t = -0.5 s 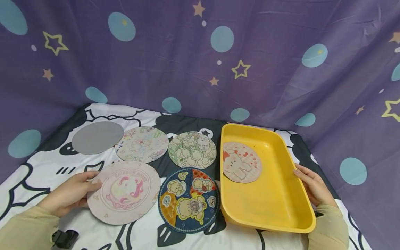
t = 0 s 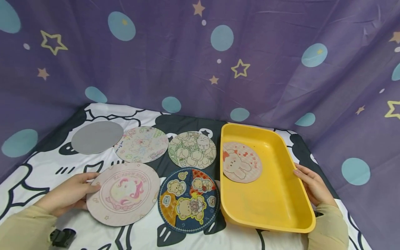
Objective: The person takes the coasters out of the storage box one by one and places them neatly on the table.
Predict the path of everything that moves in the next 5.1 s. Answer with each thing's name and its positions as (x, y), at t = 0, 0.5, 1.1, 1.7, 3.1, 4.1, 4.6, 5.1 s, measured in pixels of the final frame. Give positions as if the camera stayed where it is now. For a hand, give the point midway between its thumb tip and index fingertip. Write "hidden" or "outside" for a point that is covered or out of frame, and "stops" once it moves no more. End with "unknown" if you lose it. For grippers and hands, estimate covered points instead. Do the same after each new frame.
left hand: (97, 181) (94, 183) (91, 171) (99, 162) (120, 145) (144, 136) (155, 133) (162, 130)

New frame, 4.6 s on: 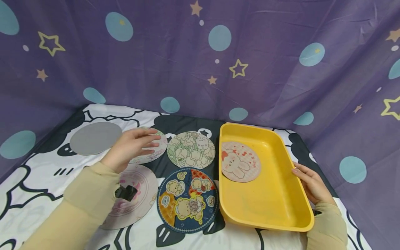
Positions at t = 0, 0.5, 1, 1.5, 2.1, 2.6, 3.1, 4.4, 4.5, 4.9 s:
left hand: (154, 133) (160, 130) (168, 132) (177, 130) (190, 127) (198, 125) (207, 124) (233, 136) (233, 137) (237, 141)

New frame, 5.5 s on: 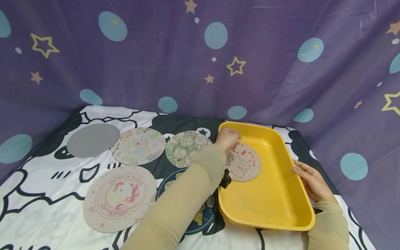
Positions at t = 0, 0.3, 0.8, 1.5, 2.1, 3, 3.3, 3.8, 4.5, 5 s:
left hand: (236, 137) (229, 130) (229, 128) (233, 135) (237, 145) (236, 153) (236, 151) (234, 150) (232, 148) (232, 144)

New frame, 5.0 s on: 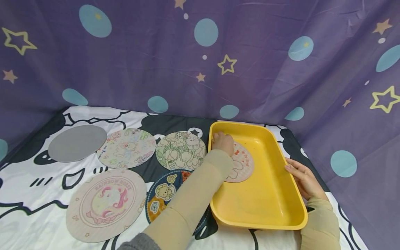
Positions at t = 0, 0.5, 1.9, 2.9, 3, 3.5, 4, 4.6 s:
pink bunny coaster with red bows: (234, 161) (235, 161) (238, 164) (244, 164) (245, 164) (249, 153) (246, 149) (239, 145)
left hand: (224, 144) (226, 145) (235, 151) (241, 147) (241, 148) (243, 144) (237, 138) (225, 131)

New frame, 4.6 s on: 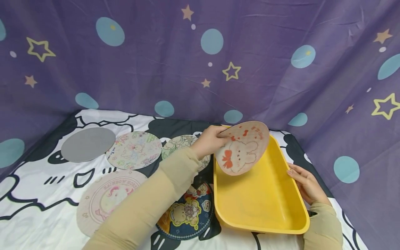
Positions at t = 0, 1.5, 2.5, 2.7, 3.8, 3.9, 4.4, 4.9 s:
pink bunny coaster with red bows: (242, 148) (212, 148) (195, 143) (191, 143) (172, 150) (170, 150) (162, 153) (153, 156)
left hand: (229, 134) (196, 140) (177, 137) (173, 138) (155, 143) (153, 144) (144, 146) (135, 150)

